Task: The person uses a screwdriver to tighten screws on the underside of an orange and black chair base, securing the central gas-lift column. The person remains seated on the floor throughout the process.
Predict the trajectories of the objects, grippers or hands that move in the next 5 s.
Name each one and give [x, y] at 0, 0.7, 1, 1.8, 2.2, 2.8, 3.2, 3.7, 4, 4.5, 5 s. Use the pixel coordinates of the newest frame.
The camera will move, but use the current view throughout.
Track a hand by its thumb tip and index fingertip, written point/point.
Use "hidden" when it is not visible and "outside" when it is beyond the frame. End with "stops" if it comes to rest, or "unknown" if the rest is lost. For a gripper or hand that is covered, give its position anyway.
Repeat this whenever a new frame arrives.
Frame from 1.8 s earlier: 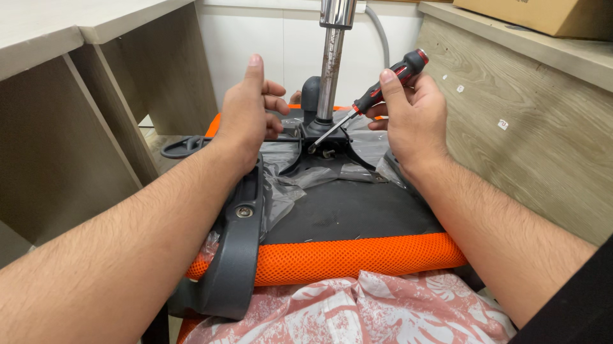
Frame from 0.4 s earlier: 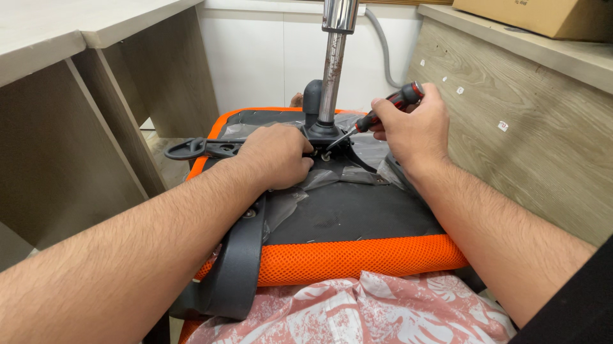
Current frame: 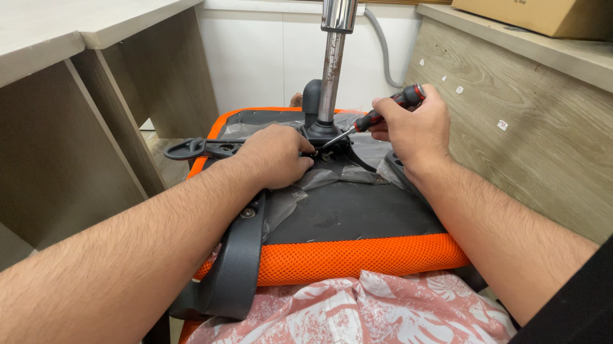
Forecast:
red and black screwdriver: [370, 120] [373, 125] [382, 118] [392, 171] [390, 177] [390, 182] [391, 183] [391, 181] [389, 184] stops
dark bolt with washer: [325, 156] [317, 156] [318, 151] [319, 137] [324, 142] [332, 150] [332, 150] [331, 148] [332, 152] [338, 156] [338, 156]
left hand: [310, 165]/[311, 155] [310, 164]/[310, 156] [309, 163]/[309, 159] [320, 129]/[314, 138] [334, 141]/[327, 143] [329, 157]/[330, 151] [332, 160]/[328, 152] [331, 157]/[327, 146] [331, 162]/[331, 154] [340, 168]/[338, 157] [343, 165]/[338, 163]
right hand: [378, 99]/[398, 99] [387, 100]/[391, 108] [400, 91]/[410, 98] [352, 122]/[350, 127] [340, 132]/[342, 141] [340, 145]/[340, 152] [338, 145]/[340, 150] [337, 147]/[341, 146] [338, 153]/[337, 151] [342, 153]/[347, 158] [342, 154]/[343, 158]

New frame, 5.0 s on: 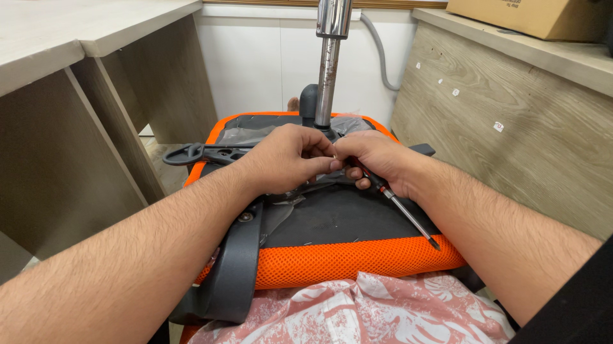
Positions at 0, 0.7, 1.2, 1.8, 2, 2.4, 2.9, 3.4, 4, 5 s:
red and black screwdriver: [382, 186] [383, 187] [385, 171] [384, 116] [383, 115] [384, 115] [381, 115] [381, 113] [380, 117] [384, 119]
dark bolt with washer: [333, 158] [332, 157] [323, 144] [310, 138] stops
left hand: [338, 167]/[334, 165] [337, 170]/[334, 156] [330, 152]/[325, 144] [317, 145]/[314, 140] [317, 144]/[315, 141] [317, 145]/[314, 139] [318, 150]/[314, 140] [321, 150]/[315, 142] [320, 152]/[314, 143] [320, 150]/[312, 134]
right hand: [337, 155]/[338, 160] [337, 152]/[342, 156] [356, 115]/[352, 128] [442, 75]/[428, 94] [442, 75]/[425, 96] [442, 77]/[425, 96] [429, 70]/[419, 95] [417, 78]/[426, 90] [418, 82]/[415, 91] [426, 92]/[421, 102]

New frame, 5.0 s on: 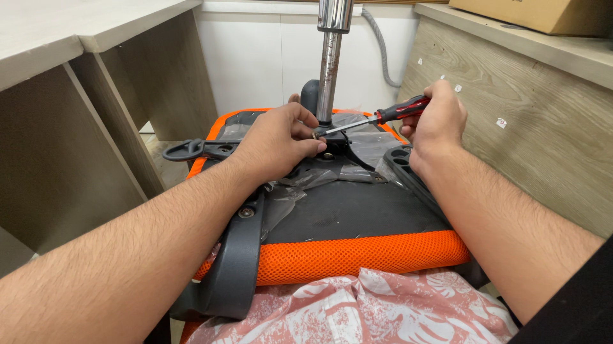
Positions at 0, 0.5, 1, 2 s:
red and black screwdriver: [386, 116] [382, 115] [376, 101] [332, 124]
dark bolt with washer: [312, 135] [308, 132] [283, 99] [262, 82]
left hand: [321, 147]/[313, 130] [315, 147]/[302, 132] [308, 100]/[302, 101] [266, 83]/[275, 91]
right hand: [430, 88]/[424, 99] [416, 91]/[416, 97] [410, 85]/[409, 97] [334, 128]/[342, 139]

